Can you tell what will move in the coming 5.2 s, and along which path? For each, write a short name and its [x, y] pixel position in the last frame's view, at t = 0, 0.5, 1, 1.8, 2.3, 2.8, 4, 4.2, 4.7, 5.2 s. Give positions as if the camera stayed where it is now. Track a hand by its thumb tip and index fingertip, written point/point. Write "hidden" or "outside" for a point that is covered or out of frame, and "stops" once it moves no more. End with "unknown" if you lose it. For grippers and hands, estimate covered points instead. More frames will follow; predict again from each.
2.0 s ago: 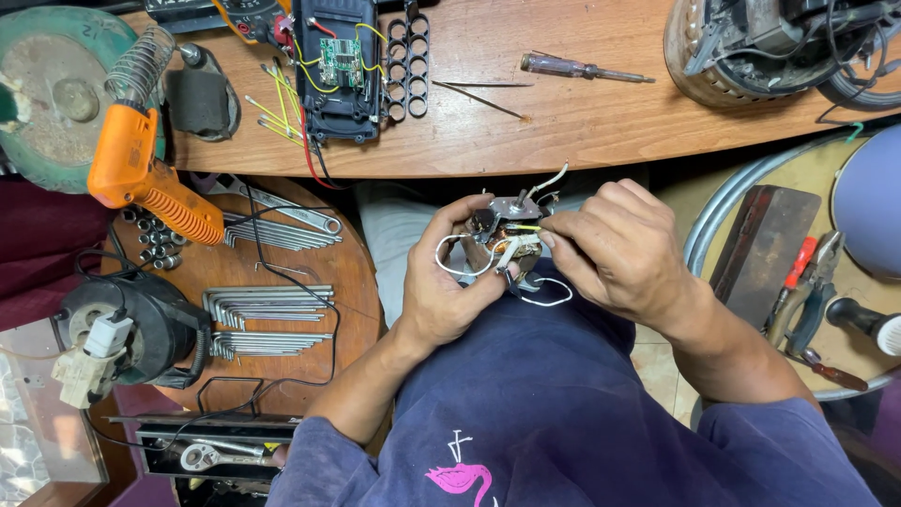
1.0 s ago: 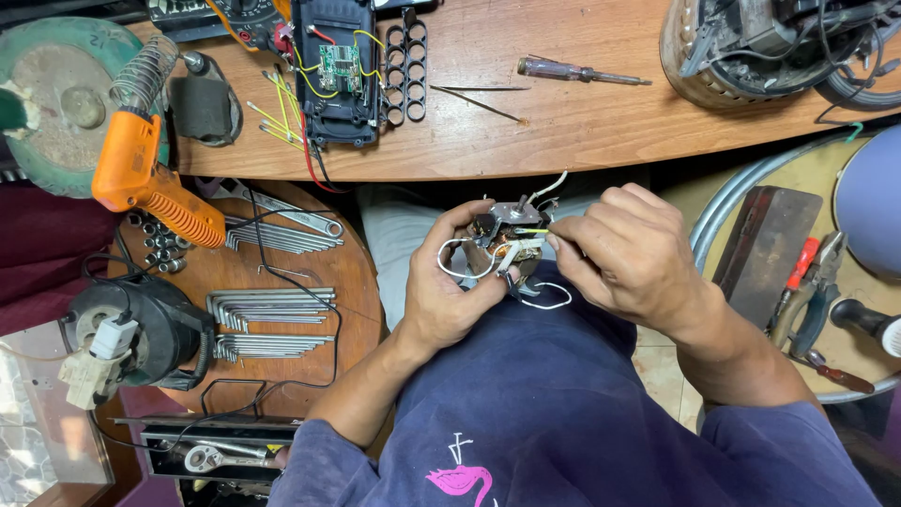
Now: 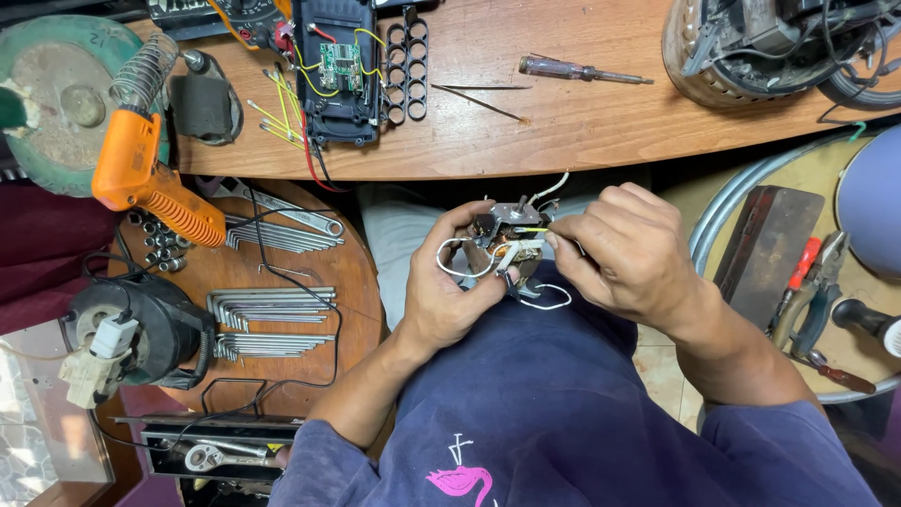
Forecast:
yellow cotton swab: [536, 230] [534, 233] [535, 231] [544, 231] [538, 228] [538, 232] [537, 228] [556, 227] [546, 219] [534, 220]
right hand: [549, 232]/[556, 238] [548, 233]/[555, 239] [548, 230]/[555, 236] [555, 233]/[559, 238] [548, 229]/[555, 237] [533, 229]/[545, 241] [534, 223]/[546, 237] [549, 220]/[560, 235] [542, 216]/[550, 228] [535, 218]/[544, 230]

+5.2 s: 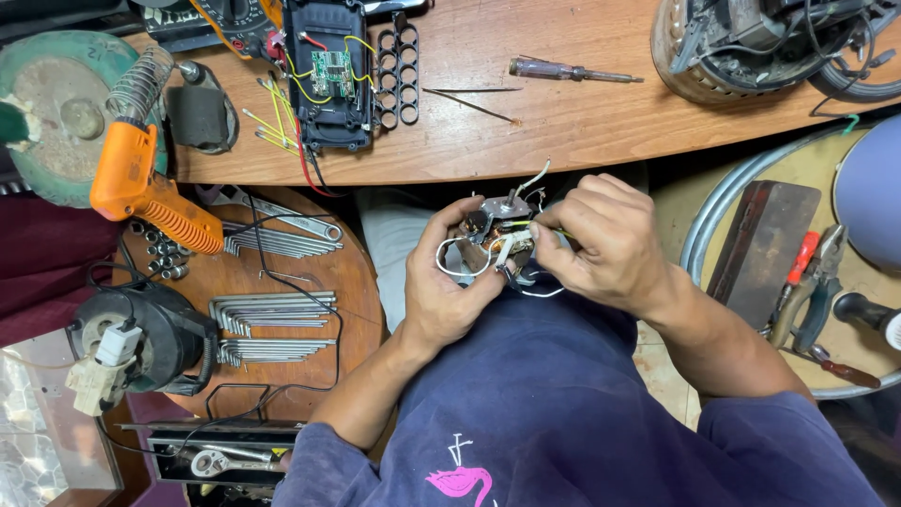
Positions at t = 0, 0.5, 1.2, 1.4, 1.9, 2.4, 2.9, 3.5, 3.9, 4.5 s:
small electric motor with white wires: [500, 239] [500, 239] [503, 241] [486, 249] [493, 258] [496, 260] [505, 269] [505, 267] [501, 256] [507, 265]
yellow cotton swab: [529, 223] [541, 231] [536, 221] [592, 219] [589, 215] [595, 195] [537, 183] [525, 186] [550, 167] [529, 183]
left hand: [512, 264]/[479, 196] [512, 263]/[479, 194] [513, 265]/[481, 196] [479, 266]/[473, 205] [482, 278]/[491, 212] [482, 284]/[492, 214] [494, 295]/[507, 229] [500, 295]/[502, 225] [499, 286]/[488, 214] [507, 287]/[497, 215]
right hand: [530, 220]/[540, 232] [538, 227]/[547, 241] [537, 219]/[542, 232] [593, 215]/[591, 221] [599, 211]/[594, 214] [607, 206]/[599, 183] [533, 232]/[522, 207] [521, 220]/[521, 229] [556, 202]/[535, 199] [525, 218]/[519, 222]

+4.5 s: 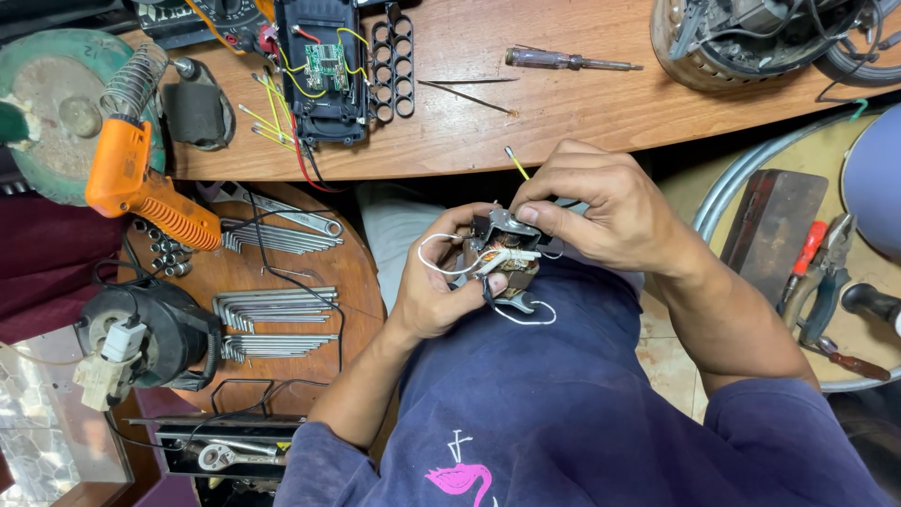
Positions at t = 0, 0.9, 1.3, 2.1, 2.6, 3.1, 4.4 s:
small electric motor with white wires: [504, 256] [489, 233] [495, 233] stops
yellow cotton swab: [524, 172] [556, 211] [512, 224] [517, 219] [507, 213] [520, 215] [515, 217]
left hand: [503, 279]/[494, 206] [494, 258]/[472, 193] [501, 259]/[476, 194] [498, 254]/[471, 187] [503, 255]/[478, 189] [500, 251]/[474, 188] [504, 258]/[478, 193]
right hand: [520, 208]/[515, 212] [561, 219]/[552, 198] [535, 225]/[523, 224] [543, 233]/[530, 224] [532, 224]/[517, 218] [538, 225]/[528, 218] [532, 227]/[528, 219]

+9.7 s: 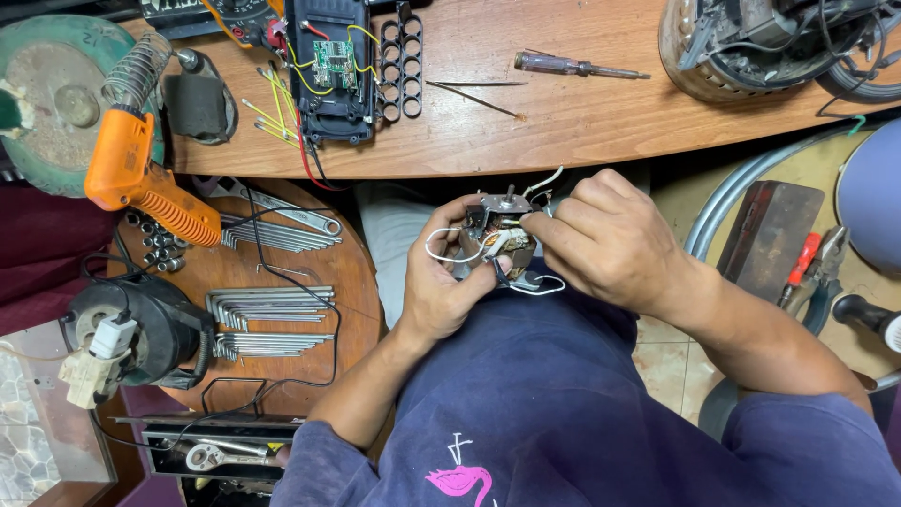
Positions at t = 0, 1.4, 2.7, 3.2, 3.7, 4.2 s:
small electric motor with white wires: [500, 237] [496, 235] [499, 236] [500, 238] [509, 245] [520, 262]
yellow cotton swab: [514, 220] [526, 217] [529, 218] [521, 221] [556, 196] [528, 188]
left hand: [506, 262]/[482, 198] [503, 257]/[477, 194] [506, 263]/[480, 199] [507, 262]/[482, 198] [511, 274]/[492, 203] [519, 290]/[506, 215]
right hand: [537, 228]/[529, 223] [553, 216]/[539, 220] [555, 225]/[543, 225] [542, 225]/[534, 221] [580, 205]/[551, 209] [533, 216]/[528, 219]

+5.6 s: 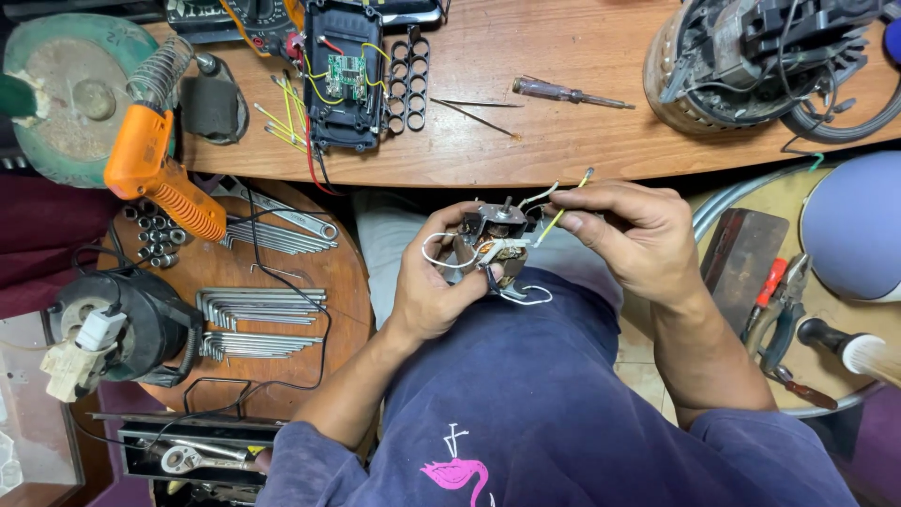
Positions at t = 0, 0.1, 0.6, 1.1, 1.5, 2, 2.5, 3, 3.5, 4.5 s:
small electric motor with white wires: [496, 245] [500, 242] [513, 218] [503, 188] stops
yellow cotton swab: [563, 208] [561, 208] [554, 194] [513, 181] [513, 175] [529, 172] [514, 175] [514, 174] [513, 173] hidden
left hand: [498, 269]/[478, 202] [501, 267]/[481, 200] [518, 241]/[501, 177] [502, 210]/[492, 157] stops
right hand: [560, 219]/[556, 201] [558, 219]/[554, 200] [566, 203]/[559, 189] [526, 185]/[518, 184] [533, 184]/[523, 185] [545, 184]/[537, 183] [532, 186]/[524, 185] [541, 188]/[538, 186] [532, 183]/[521, 179] [529, 183]/[521, 180]

